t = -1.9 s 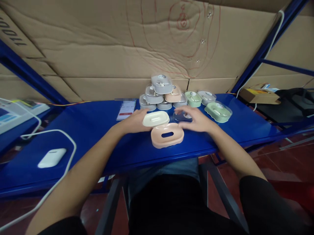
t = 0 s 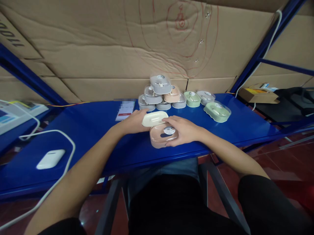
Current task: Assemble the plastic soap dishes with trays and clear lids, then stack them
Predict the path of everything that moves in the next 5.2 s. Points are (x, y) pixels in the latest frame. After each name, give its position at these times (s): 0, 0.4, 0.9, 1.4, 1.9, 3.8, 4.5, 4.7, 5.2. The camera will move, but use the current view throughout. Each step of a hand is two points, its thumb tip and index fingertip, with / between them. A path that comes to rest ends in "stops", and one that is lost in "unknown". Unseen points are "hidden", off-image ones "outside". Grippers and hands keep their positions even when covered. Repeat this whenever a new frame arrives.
peach soap dish body: (163, 136) (166, 134) (170, 123) (169, 125) (167, 125) (218, 97) stops
cream soap tray: (155, 119) (155, 119) (151, 122) (166, 134) hidden hidden hidden hidden hidden
clear lid with sticker: (164, 133) (167, 131) (173, 120) (170, 121) (168, 122) (218, 94) stops
green soap dish with lid: (217, 112) (217, 112) (217, 112) (217, 112) (217, 112) (217, 112) (173, 129) (168, 129) (177, 127)
left hand: (153, 130)/(152, 113) (154, 130)/(153, 113) (156, 133)/(155, 113) (166, 138)/(161, 110) (166, 138)/(162, 111) (160, 126)/(159, 111) (165, 142)/(167, 116) (165, 143)/(167, 118) (165, 140)/(165, 114)
right hand: (166, 147)/(161, 122) (169, 144)/(163, 122) (173, 138)/(167, 113) (171, 136)/(168, 113) (168, 139)/(165, 112) (222, 99)/(226, 101) (176, 144)/(169, 117) (169, 146)/(163, 118) (180, 140)/(173, 116)

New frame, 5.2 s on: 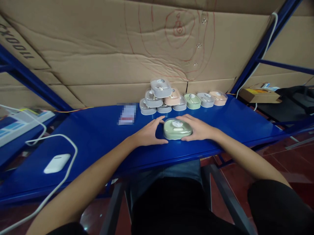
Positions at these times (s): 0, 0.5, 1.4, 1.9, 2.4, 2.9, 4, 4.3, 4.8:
green soap dish with lid: (178, 129) (237, 105) (230, 97) stops
gray soap dish body: (161, 89) (161, 89) (161, 89) (157, 86) (167, 124) (167, 129) (164, 127) (164, 123) (182, 127)
clear lid with sticker: (161, 86) (161, 86) (161, 86) (157, 83) (168, 121) (170, 119) (195, 120) stops
cream soap tray: hidden hidden hidden hidden hidden hidden (165, 127) (165, 123) (159, 123)
left hand: (167, 143)/(166, 117) (166, 137)/(166, 119) (167, 138)/(166, 120) (167, 137)/(166, 119) (160, 126)/(157, 107) (165, 138)/(161, 111) (162, 139)/(161, 114) (161, 135)/(158, 110) (159, 134)/(155, 111)
right hand: (181, 142)/(174, 118) (234, 110)/(245, 102) (200, 87)/(205, 81) (153, 92)/(161, 81) (173, 133)/(162, 114) (174, 132)/(166, 111) (165, 138)/(161, 118) (166, 133)/(163, 117) (188, 135)/(178, 115)

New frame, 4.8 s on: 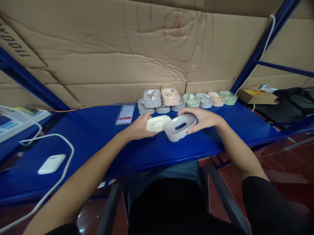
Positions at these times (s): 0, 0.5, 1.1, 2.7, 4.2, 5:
gray soap dish body: (180, 127) (167, 142) (167, 142) (170, 122) (166, 128) (199, 85)
clear lid with sticker: (194, 121) (194, 121) (182, 120) (172, 118) (167, 126) (200, 82)
right hand: (186, 135)/(176, 116) (184, 143)/(172, 119) (181, 134)/(173, 112) (173, 138)/(167, 111) (169, 140)/(163, 117) (191, 100)/(205, 79)

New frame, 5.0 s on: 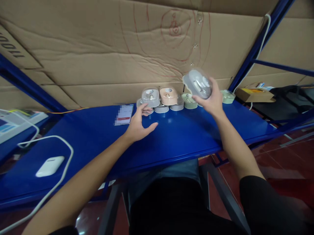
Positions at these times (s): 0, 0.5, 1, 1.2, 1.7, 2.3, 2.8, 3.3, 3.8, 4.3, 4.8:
gray soap dish body: (197, 85) (197, 92) stops
clear lid with sticker: (198, 82) (197, 89) stops
peach soap dish body: (169, 97) (169, 97) (167, 96) (166, 96) (174, 100) (164, 127) (157, 125) (156, 125) (161, 122) (168, 129) (163, 142)
clear lid with sticker: (169, 93) (169, 93) (167, 93) (165, 92) (175, 96) (164, 125) (181, 112) (179, 119) (189, 119) (185, 119) (182, 120)
cream soap tray: hidden hidden hidden hidden hidden hidden (157, 125) (155, 125) (162, 123) (149, 125) (156, 123)
left hand: (156, 124)/(149, 104) (158, 125)/(154, 108) (159, 125)/(156, 110) (159, 125)/(157, 111) (160, 126)/(156, 110) (162, 139)/(160, 114) (156, 135)/(154, 111) (153, 134)/(153, 111) (159, 134)/(155, 105) (156, 136)/(154, 109) (156, 134)/(152, 111)
right hand: (190, 99)/(203, 78) (192, 98)/(206, 89) (163, 101)/(174, 89) (162, 101)/(170, 92) (180, 105)/(178, 94) (168, 138)/(160, 117) (183, 121)/(178, 105) (180, 130)/(173, 110) (162, 137)/(158, 113) (173, 143)/(162, 116) (176, 133)/(170, 114)

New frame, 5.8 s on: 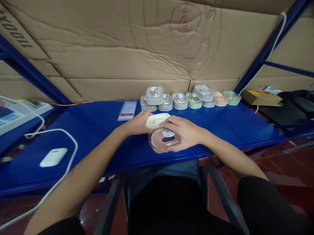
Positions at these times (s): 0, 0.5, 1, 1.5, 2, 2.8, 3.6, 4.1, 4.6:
peach soap dish body: (164, 140) (164, 140) (165, 141) (164, 141) (165, 141) (169, 123) (168, 124) stops
clear lid with sticker: (165, 137) (165, 137) (165, 137) (164, 137) (165, 137) (170, 119) (169, 122) stops
cream soap tray: (158, 121) (158, 121) (158, 121) (158, 121) (158, 121) (167, 132) hidden hidden hidden
left hand: (159, 132)/(158, 110) (158, 132)/(157, 110) (157, 132)/(156, 110) (157, 132)/(156, 111) (158, 132)/(157, 111) (168, 139)/(163, 110) (168, 135)/(164, 117) (166, 135)/(162, 121) (164, 136)/(161, 120)
right hand: (168, 150)/(158, 128) (167, 151)/(159, 130) (170, 149)/(159, 130) (169, 150)/(157, 131) (167, 152)/(158, 128) (171, 135)/(166, 110) (170, 136)/(164, 112) (170, 136)/(164, 113) (172, 137)/(164, 113)

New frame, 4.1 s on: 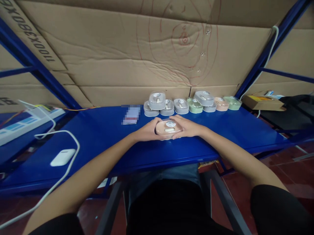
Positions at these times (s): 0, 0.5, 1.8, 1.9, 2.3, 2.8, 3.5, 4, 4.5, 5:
peach soap dish body: (169, 129) (168, 129) (218, 96) (218, 96) (219, 98) (217, 95) (219, 98) stops
clear lid with sticker: (169, 127) (169, 126) (218, 93) stops
gray soap dish body: (157, 101) (157, 101) (157, 101) (157, 101) (157, 101) (159, 101) (170, 130) (161, 126) (168, 131) (168, 128)
clear lid with sticker: (157, 98) (157, 98) (157, 98) (157, 98) (157, 98) (160, 97) (171, 126) (186, 117) stops
left hand: (168, 138)/(164, 125) (166, 140)/(164, 124) (164, 136)/(163, 127) (164, 135)/(163, 127) (162, 121)/(157, 108) (164, 107)/(153, 95) (166, 142)/(168, 114) (156, 136)/(160, 116) (162, 142)/(166, 118) (163, 141)/(164, 114)
right hand: (172, 140)/(166, 118) (174, 141)/(166, 118) (214, 99)/(227, 93) (214, 100)/(227, 93) (223, 100)/(232, 93) (214, 94)/(216, 90) (171, 142)/(164, 122) (186, 127)/(183, 113) (177, 136)/(172, 114) (169, 138)/(165, 119)

